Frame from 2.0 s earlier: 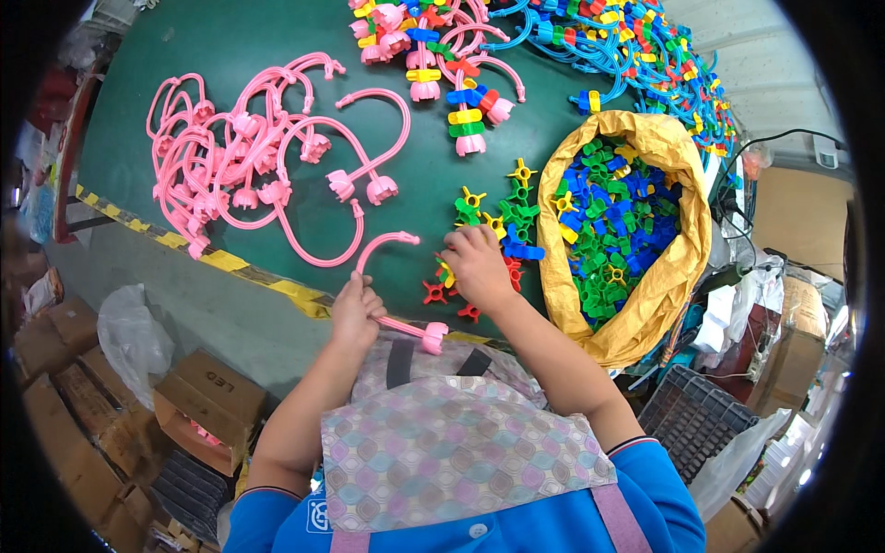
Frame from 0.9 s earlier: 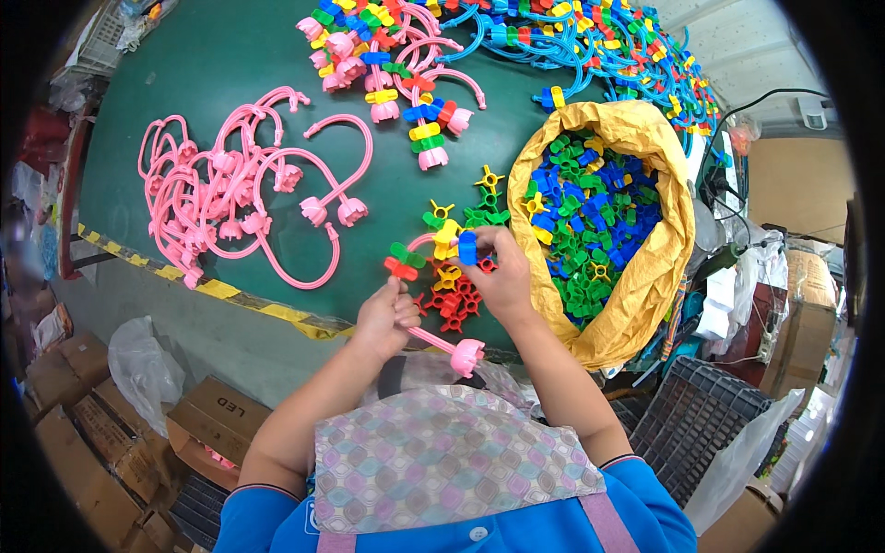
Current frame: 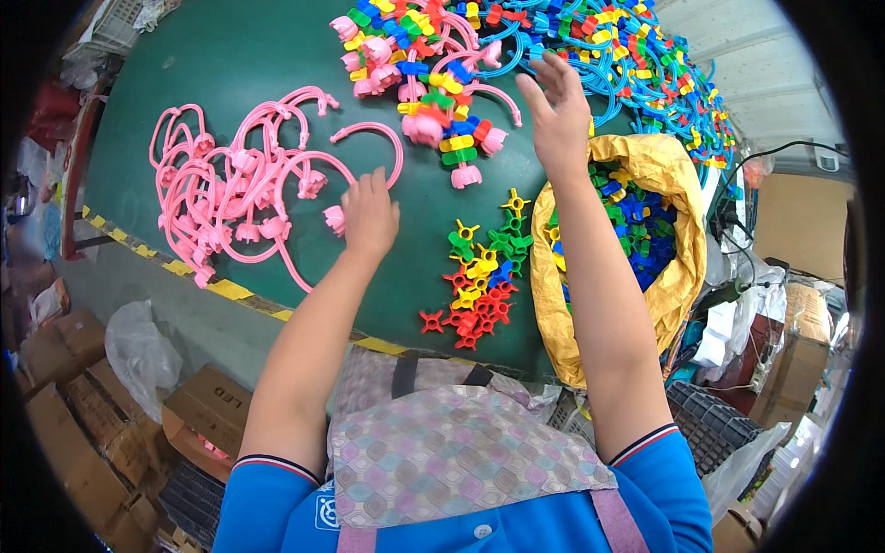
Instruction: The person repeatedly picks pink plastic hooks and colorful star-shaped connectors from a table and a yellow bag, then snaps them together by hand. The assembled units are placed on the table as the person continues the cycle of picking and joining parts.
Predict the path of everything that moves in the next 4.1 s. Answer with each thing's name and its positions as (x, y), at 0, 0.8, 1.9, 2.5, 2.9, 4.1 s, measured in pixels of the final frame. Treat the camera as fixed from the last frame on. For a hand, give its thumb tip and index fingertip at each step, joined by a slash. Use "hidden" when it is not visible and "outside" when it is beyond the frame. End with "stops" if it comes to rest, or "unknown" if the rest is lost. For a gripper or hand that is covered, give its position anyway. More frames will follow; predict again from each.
pink plastic hook: (398, 163) (364, 274) (403, 288) (426, 292) (410, 289) (442, 46)
blue star connector: (502, 274) (502, 274) hidden (484, 259) (424, 269) (411, 140)
green star connector: hidden hidden hidden (497, 270) (455, 264) (411, 124)
yellow star connector: (514, 203) (497, 202) (502, 284) (510, 288) (494, 280) (409, 111)
left hand: (389, 198)/(379, 171) (360, 272)/(380, 284) (391, 284)/(409, 294) (416, 288)/(434, 301) (395, 281)/(414, 296) (340, 304)/(329, 286)
right hand: (511, 85)/(531, 64) (495, 209)/(504, 198) (511, 279)/(502, 266) (482, 278)/(491, 260) (471, 283)/(483, 245) (511, 70)/(532, 43)

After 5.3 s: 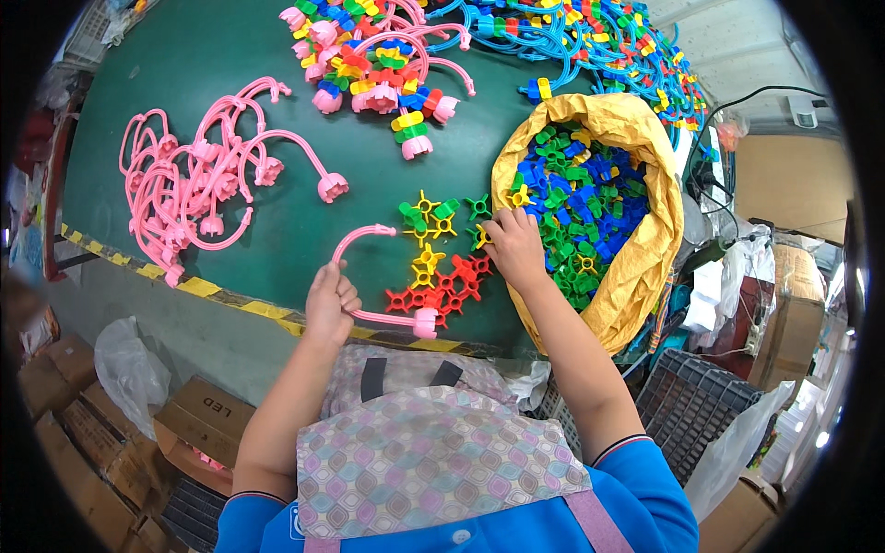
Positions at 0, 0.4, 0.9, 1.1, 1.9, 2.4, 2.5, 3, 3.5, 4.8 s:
pink plastic hook: (335, 268) (360, 269) (403, 280) (399, 280) (356, 285) (363, 274) (366, 270) (386, 253) (346, 199) (389, 38)
pink plastic hook: (209, 246) (209, 246) (209, 246) (209, 246) (209, 246) (209, 246) (209, 246) (209, 246) (209, 246) (241, 241)
yellow star connector: hidden hidden (430, 239) (410, 254) (359, 268) (369, 257) (371, 253) (392, 234) (342, 200) hidden
green star connector: hidden hidden (452, 244) (425, 239) (362, 256) (374, 245) (377, 241) (404, 221) (334, 182) hidden
yellow star connector: (483, 236) (477, 243) (467, 253) (463, 249) hidden hidden hidden hidden hidden hidden
red star connector: hidden hidden hidden hidden (456, 269) (534, 182) (536, 190) (456, 216) (363, 157) hidden
blue star connector: hidden hidden hidden hidden hidden hidden hidden (439, 202) (348, 166) hidden
left hand: (331, 259)/(343, 264) (357, 262)/(368, 267) (404, 261)/(413, 271) (404, 261)/(408, 272) (350, 273)/(363, 281) (360, 262)/(373, 271) (364, 259)/(377, 267) (381, 237)/(397, 248) (314, 193)/(317, 185) (294, 252)/(297, 255)
right hand: (489, 245)/(488, 231) (456, 238)/(452, 221) (440, 256)/(447, 234) (432, 265)/(442, 235) (455, 280)/(461, 262) (535, 188)/(542, 176) (538, 194)/(543, 180) (444, 224)/(453, 199) (391, 171)/(394, 130) (518, 243)/(535, 213)

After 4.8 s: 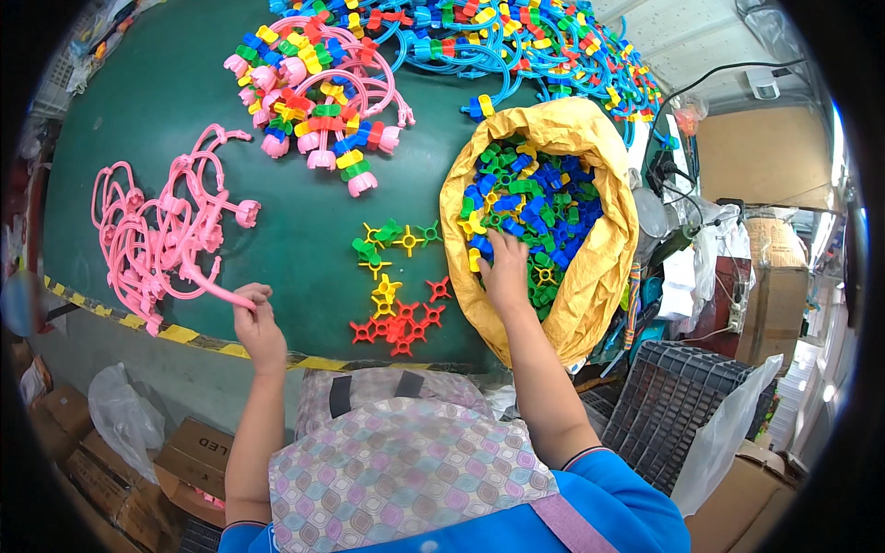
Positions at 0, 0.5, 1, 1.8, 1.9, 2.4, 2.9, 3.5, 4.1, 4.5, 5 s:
pink plastic hook: (212, 288) (263, 289) (274, 291) (343, 300) (340, 300) (321, 295) (320, 257) (313, 19) (326, 32) hidden hidden
pink plastic hook: hidden hidden hidden hidden hidden hidden hidden hidden (285, 220) (291, 214) (231, 259)
green star connector: (429, 232) (429, 232) (397, 254) (351, 286) (344, 284) (321, 283) (320, 244) (271, 89) hidden hidden hidden
blue star connector: (481, 245) (434, 263) (412, 260) (377, 255) (349, 270) (321, 271) (326, 229) (259, 73) hidden hidden hidden
yellow star connector: (408, 241) (408, 241) (408, 241) (408, 241) (408, 241) (403, 235) (363, 215) (258, 54) hidden hidden hidden
red star connector: (438, 289) (438, 289) (438, 289) (438, 289) (440, 288) (409, 238) (388, 229) (277, 24) hidden hidden hidden
blue star connector: hidden (422, 252) (398, 266) stops
yellow star connector: hidden hidden hidden hidden hidden hidden hidden (367, 233) (367, 233) (386, 239) (408, 246)
green star connector: hidden hidden hidden hidden hidden hidden hidden (376, 229) (376, 229) (369, 229) (418, 250)
left hand: (261, 295)/(264, 297) (289, 306)/(292, 303) (271, 300)/(286, 294) (340, 289)/(356, 303) (329, 289)/(343, 300) (308, 289)/(323, 295) (304, 256)/(324, 268) (260, 203)/(236, 189) (302, 300)/(290, 274) (297, 233)/(286, 215) (249, 292)/(269, 282)
right hand: (477, 261)/(490, 230) (425, 271)/(429, 247) (435, 242)/(432, 221) (425, 288)/(426, 257) (447, 299)/(442, 274) (410, 245)/(415, 229) (374, 242)/(377, 198) (371, 36)/(388, 28) (410, 246)/(400, 224) (385, 243)/(386, 224) (414, 262)/(420, 241)

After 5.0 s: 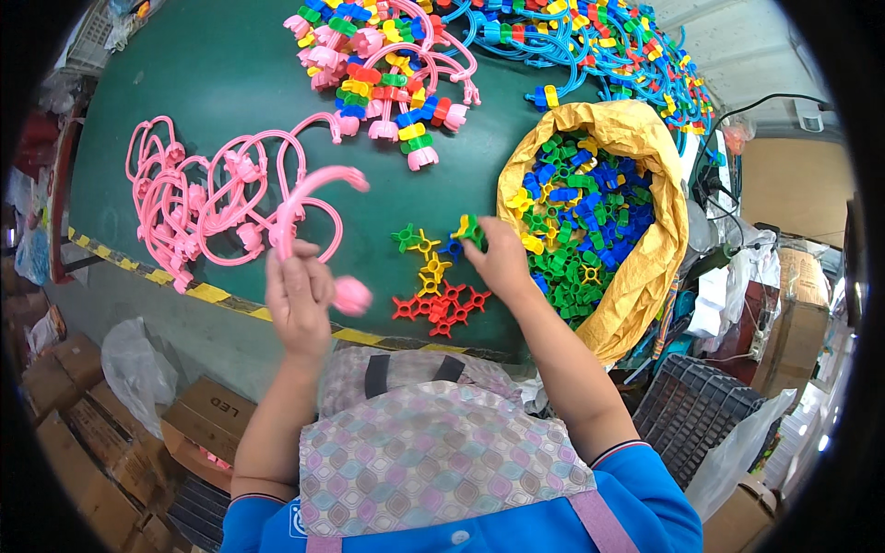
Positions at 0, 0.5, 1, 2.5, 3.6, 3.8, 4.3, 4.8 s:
pink plastic hook: (286, 218) (375, 266) (393, 278) (468, 49) stops
pink plastic hook: (332, 213) (332, 213) (332, 213) (330, 208) (305, 259) (314, 275) (370, 276) (394, 278)
yellow star connector: (462, 227) (465, 251) (463, 248) hidden hidden hidden hidden hidden
green star connector: (474, 231) (476, 261) (477, 264) hidden hidden hidden hidden hidden
green star connector: (405, 238) (405, 238) (405, 238) (405, 238) (390, 300) (402, 309) (447, 262) (410, 247)
yellow star connector: hidden hidden hidden hidden (394, 307) (403, 318) (455, 274) (420, 238)
red star connector: hidden hidden hidden hidden hidden hidden (438, 249) (404, 261)
left hand: (297, 255)/(319, 247) (362, 265)/(383, 267) (387, 268)/(404, 280) (327, 254)/(323, 234) (309, 269)/(303, 258) (310, 281)/(318, 276) (373, 282)/(376, 271) (398, 272)/(414, 274)
right hand: (463, 243)/(472, 223) (454, 262)/(462, 239) (449, 266)/(455, 236) (471, 100)/(486, 81) (402, 293)/(405, 288) (414, 308)/(414, 300) (430, 268)/(441, 254) (508, 262)/(524, 245)

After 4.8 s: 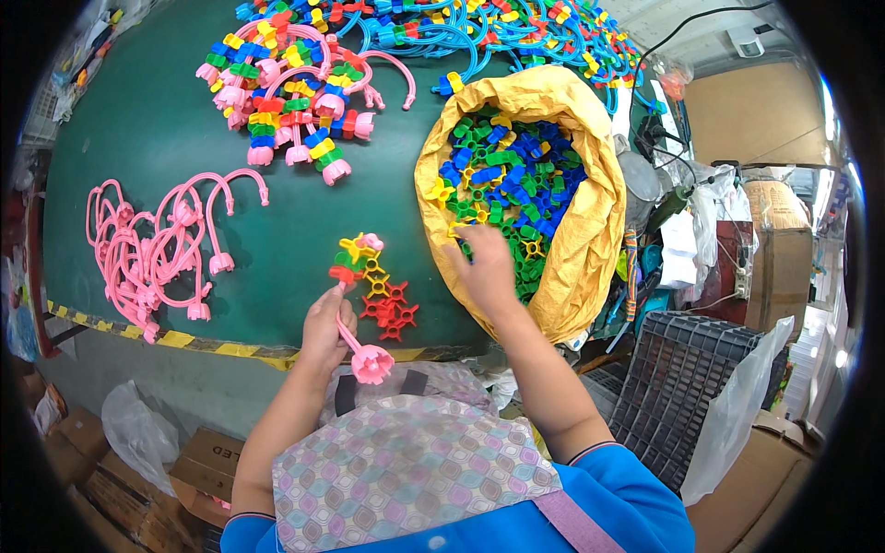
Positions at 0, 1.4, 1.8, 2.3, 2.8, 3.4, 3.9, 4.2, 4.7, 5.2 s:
pink plastic hook: (339, 293) (321, 273) (300, 88) (286, 78) (286, 78) (286, 78) hidden hidden hidden hidden
pink plastic hook: (217, 189) (217, 189) (217, 189) (235, 235) (261, 281) (322, 289) (326, 288) (328, 288) (316, 299) (318, 301)
green star connector: (346, 260) (327, 245) (296, 156) hidden hidden hidden hidden hidden hidden hidden
yellow star connector: (353, 249) (336, 231) (286, 131) hidden hidden hidden hidden hidden hidden hidden
red star connector: (342, 275) (322, 262) (304, 174) hidden hidden hidden hidden hidden hidden hidden
blue star connector: hidden (349, 226) (306, 71) hidden hidden hidden hidden hidden hidden hidden
yellow star connector: hidden (371, 264) (371, 264) (371, 264) (396, 264) (414, 275) (339, 263) (336, 266) (321, 273) (323, 275)
red star connector: hidden hidden hidden hidden hidden (405, 269) (331, 273) (329, 278) (315, 285) (316, 287)
blue star connector: hidden hidden hidden hidden hidden hidden hidden (463, 233) (431, 280) (380, 288)
left hand: (337, 286)/(355, 285) (323, 270)/(333, 274) (244, 234)/(222, 221) (249, 253)/(235, 244) (275, 299)/(279, 284) (322, 293)/(338, 296) (326, 290)/(342, 298) (324, 286)/(341, 294) (312, 292)/(329, 299) (313, 294)/(331, 300)
right hand: (442, 255)/(454, 234) (376, 235)/(376, 227) (369, 74)/(368, 73) (413, 273)/(410, 253) (400, 278)/(398, 259) (410, 290)/(415, 270) (456, 239)/(466, 234) (459, 238)/(470, 221) (439, 289)/(438, 267) (390, 295)/(384, 274)

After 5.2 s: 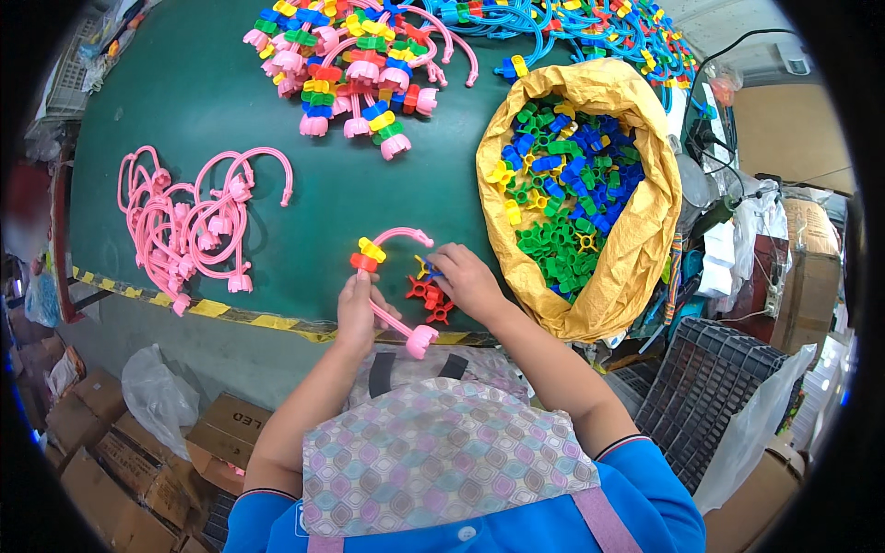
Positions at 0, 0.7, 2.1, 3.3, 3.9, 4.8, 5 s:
pink plastic hook: (364, 276) (358, 267) (285, 30) (340, 47) hidden hidden hidden
pink plastic hook: hidden hidden hidden (305, 287) (333, 230) (386, 246) (390, 242)
yellow star connector: (371, 250) (366, 242) (274, 83) (317, 87) hidden hidden hidden
red star connector: (364, 263) (359, 256) (275, 99) hidden hidden hidden hidden
blue star connector: (430, 268) (559, 137) outside hidden hidden hidden hidden
yellow star connector: (422, 267) (422, 267) (422, 267) (422, 267) (521, 193) (400, 228) (403, 225)
red star connector: hidden hidden hidden (454, 249) (532, 201) (402, 219) (405, 215)
blue star connector: hidden hidden hidden hidden hidden (542, 169) (532, 191)
left hand: (361, 269)/(378, 277) (356, 262)/(373, 269) (248, 227)/(208, 222) (289, 261)/(296, 240) (339, 244)/(356, 249) (382, 236)/(399, 249) (386, 233)/(401, 245)
right hand: (440, 275)/(436, 254) (555, 144)/(567, 134) (348, 7)/outside (454, 264)/(457, 244) (512, 208)/(513, 204) (540, 181)/(549, 163) (530, 202)/(534, 182)

